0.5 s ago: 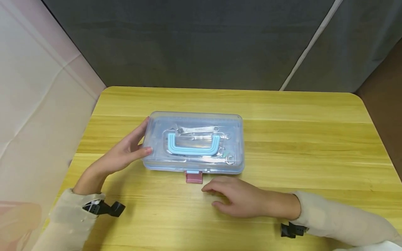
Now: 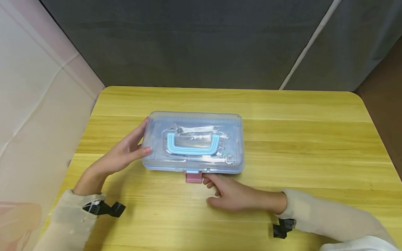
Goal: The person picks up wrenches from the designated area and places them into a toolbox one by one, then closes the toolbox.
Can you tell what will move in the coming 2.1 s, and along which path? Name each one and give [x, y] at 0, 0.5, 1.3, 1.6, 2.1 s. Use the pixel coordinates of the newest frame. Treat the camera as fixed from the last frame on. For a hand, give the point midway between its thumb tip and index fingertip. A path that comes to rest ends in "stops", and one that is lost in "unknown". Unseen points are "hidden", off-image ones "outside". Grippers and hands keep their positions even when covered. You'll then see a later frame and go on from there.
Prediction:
right hand: [196, 187] [184, 188] [185, 179] stops

